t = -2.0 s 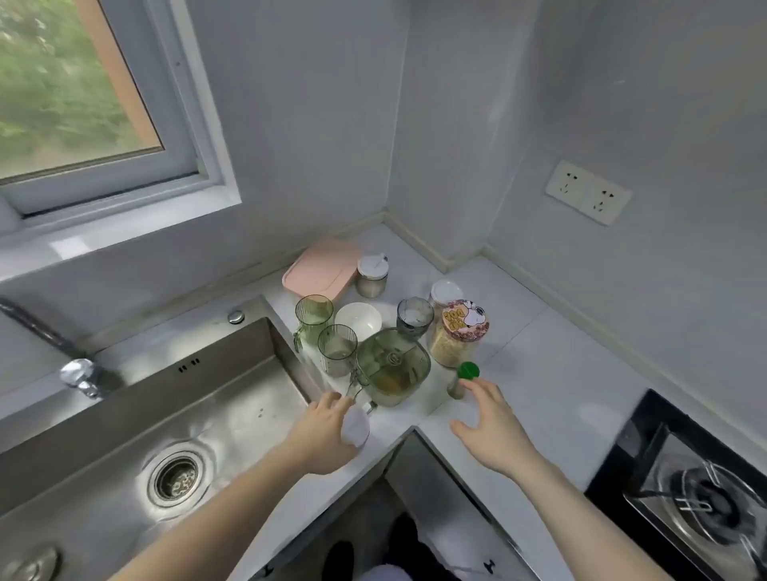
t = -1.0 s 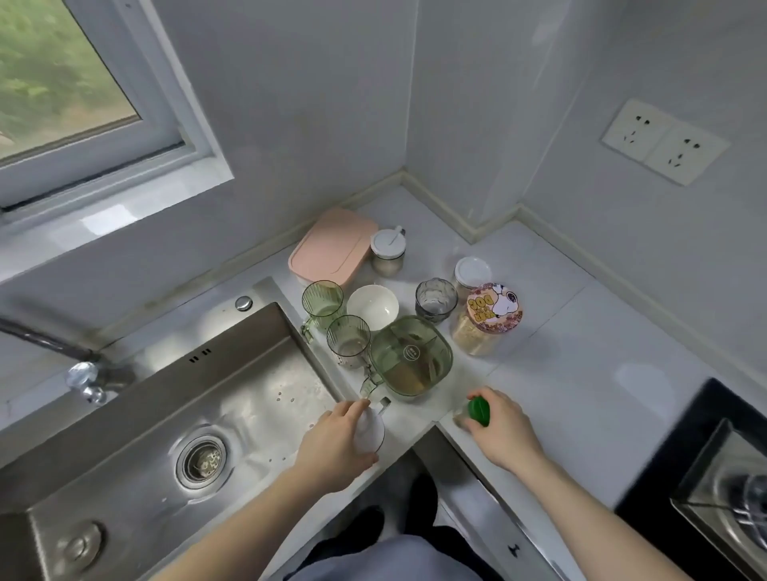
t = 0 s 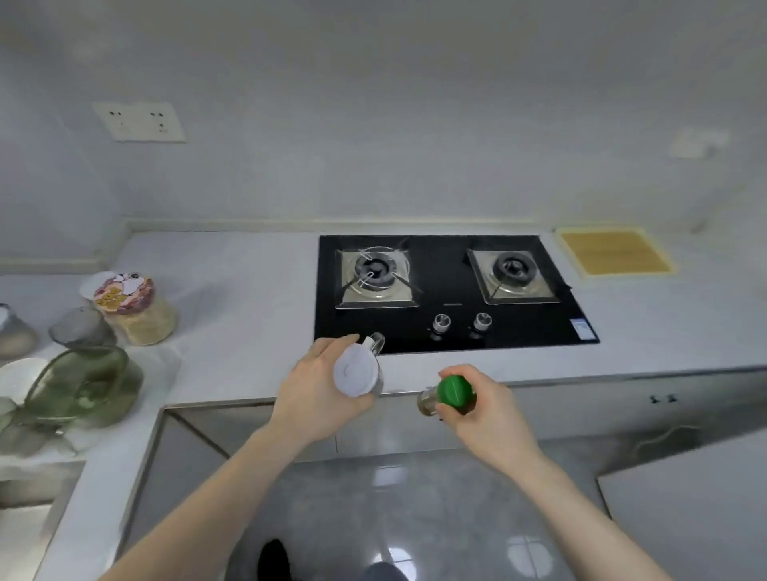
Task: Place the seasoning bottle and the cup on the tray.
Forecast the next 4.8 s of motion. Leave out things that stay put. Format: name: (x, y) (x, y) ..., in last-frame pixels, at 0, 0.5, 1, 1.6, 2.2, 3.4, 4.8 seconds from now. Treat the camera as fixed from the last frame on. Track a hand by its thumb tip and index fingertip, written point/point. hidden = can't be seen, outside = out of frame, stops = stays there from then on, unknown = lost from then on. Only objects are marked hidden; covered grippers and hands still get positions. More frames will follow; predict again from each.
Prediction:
white-lidded glass seasoning jar: (357, 370) (693, 381) outside outside (751, 226) (662, 227) (691, 233)
green-capped seasoning bottle: (448, 394) (724, 430) outside outside (757, 282) outside hidden
left hand: (384, 386)/(364, 336) (630, 406)/(609, 340) (746, 331)/(717, 289) outside/(743, 254) (703, 261)/(675, 236) (628, 257)/(598, 241) (642, 342)/(617, 321)
right hand: (435, 409)/(439, 380) (689, 437)/(703, 412) outside outside (748, 289)/(751, 280) outside (642, 306)/(617, 288)

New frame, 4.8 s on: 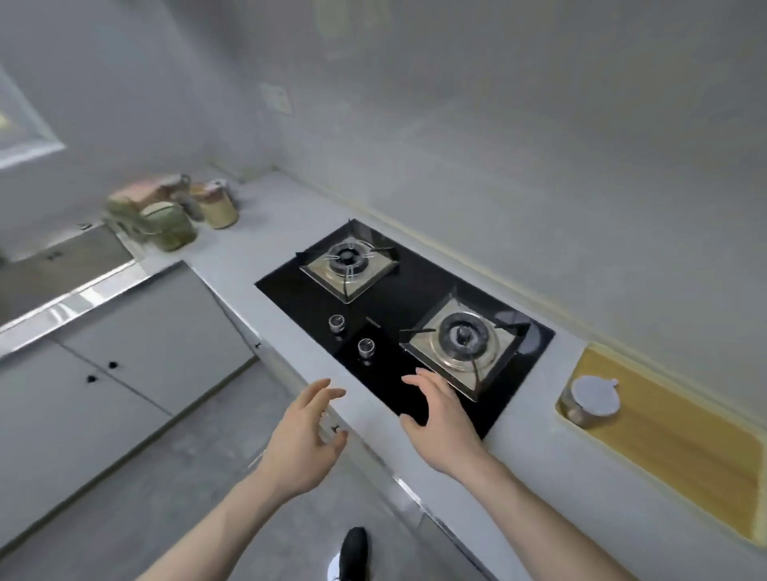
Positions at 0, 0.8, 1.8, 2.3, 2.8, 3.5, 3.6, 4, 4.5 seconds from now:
smoky ribbed glass mug: hidden hidden (127, 224) (127, 224) (127, 224) (126, 222) (124, 220) (123, 223) (99, 199)
left hand: (344, 431)/(346, 392) outside outside (36, 223)/(42, 211) (91, 221)/(95, 212) (124, 224)/(116, 223) (123, 223)/(112, 221) (119, 226)/(111, 226) (90, 202)/(80, 201)
right hand: (406, 412)/(404, 376) (11, 384)/(9, 343) (58, 226)/(57, 205) (94, 210)/(108, 194) (136, 214)/(166, 204) (161, 227)/(178, 234) (161, 227)/(176, 235) (153, 220)/(161, 231) (153, 215)/(156, 221)

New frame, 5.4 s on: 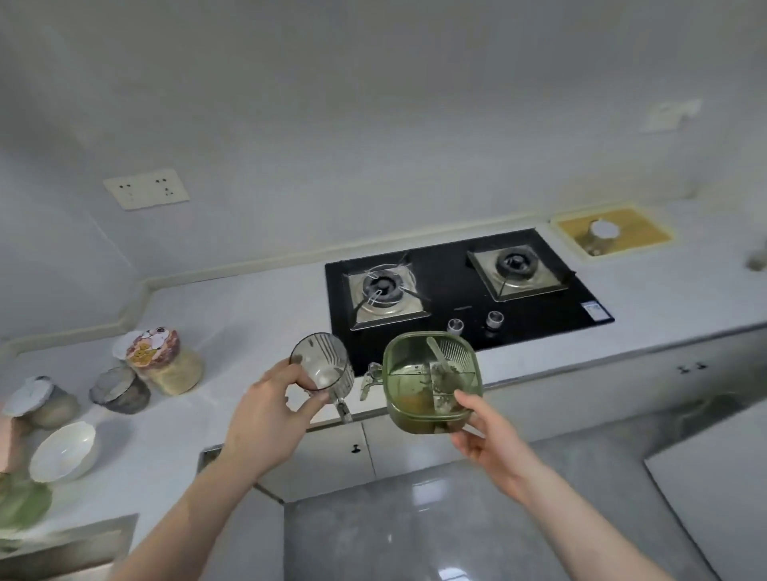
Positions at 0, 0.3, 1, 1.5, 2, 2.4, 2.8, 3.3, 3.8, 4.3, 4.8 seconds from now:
smoky ribbed glass mug: (324, 367) (508, 335) (712, 252) (730, 211) (726, 211) (722, 211) (716, 204) (683, 183) (658, 205) (643, 210) (647, 209)
green divided seasoning container: (431, 381) (634, 364) outside outside outside outside outside outside outside outside outside
left hand: (328, 396)/(315, 392) (504, 365)/(495, 360) (696, 278)/(691, 271) (714, 233)/(706, 228) (714, 234)/(706, 230) (710, 233)/(701, 229) (706, 223)/(695, 221) (676, 201)/(668, 204) (660, 223)/(636, 227) (633, 226)/(614, 230) (636, 226)/(621, 229)
right hand: (452, 395)/(443, 400) (639, 382)/(623, 387) outside outside outside outside outside (748, 263)/(753, 247) (758, 269)/(758, 252) stops

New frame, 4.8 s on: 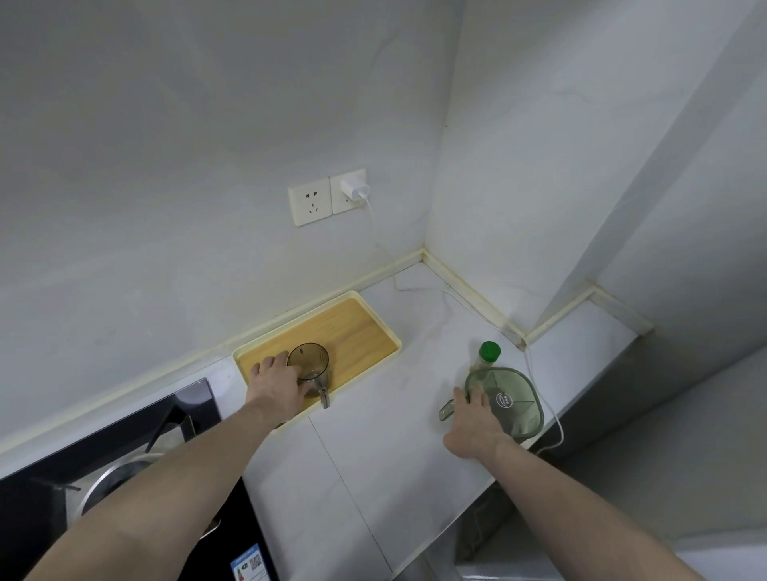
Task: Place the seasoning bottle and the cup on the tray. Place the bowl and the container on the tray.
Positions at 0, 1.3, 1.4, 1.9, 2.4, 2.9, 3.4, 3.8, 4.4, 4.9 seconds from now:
green divided seasoning container: (505, 403) (490, 432) stops
left hand: (311, 381)/(301, 379) outside outside unknown
right hand: (456, 432)/(461, 385) outside outside unknown

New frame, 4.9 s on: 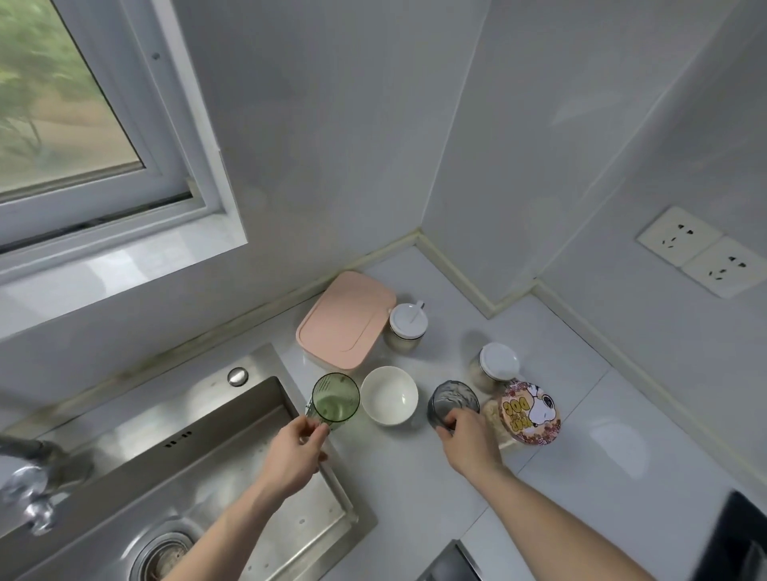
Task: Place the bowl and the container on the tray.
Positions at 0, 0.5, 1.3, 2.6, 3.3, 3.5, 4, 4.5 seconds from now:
green ribbed glass mug: (334, 400) (351, 423) outside hidden hidden hidden hidden outside
gray textured glass cup: (452, 405) (450, 453) outside hidden hidden hidden hidden hidden
left hand: (325, 426)/(322, 438) (338, 453)/(336, 472) outside unknown
right hand: (439, 425)/(443, 427) (447, 470)/(453, 471) outside unknown

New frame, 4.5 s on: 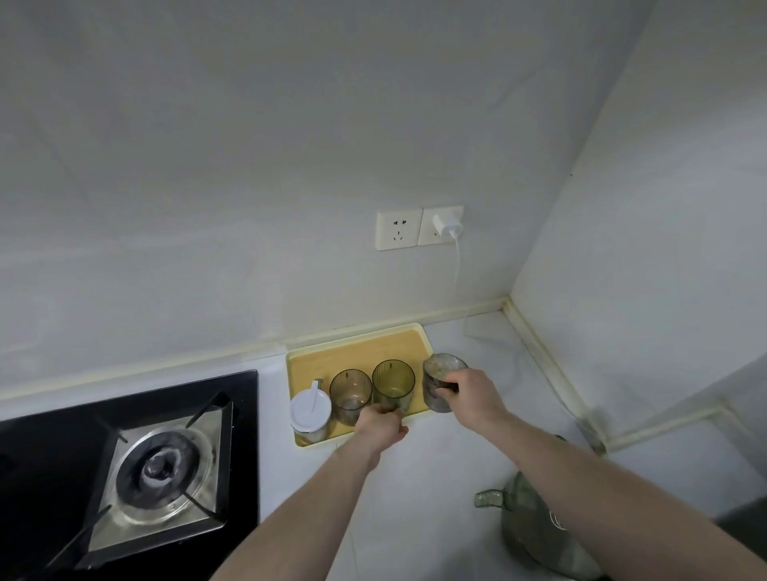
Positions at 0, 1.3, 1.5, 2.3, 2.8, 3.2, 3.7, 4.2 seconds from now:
left hand: (400, 413)/(397, 410) (367, 435)/(374, 421) (305, 471)/(313, 449) unknown
right hand: (438, 389)/(441, 393) (433, 397)/(428, 387) (383, 411)/(374, 392) outside unknown

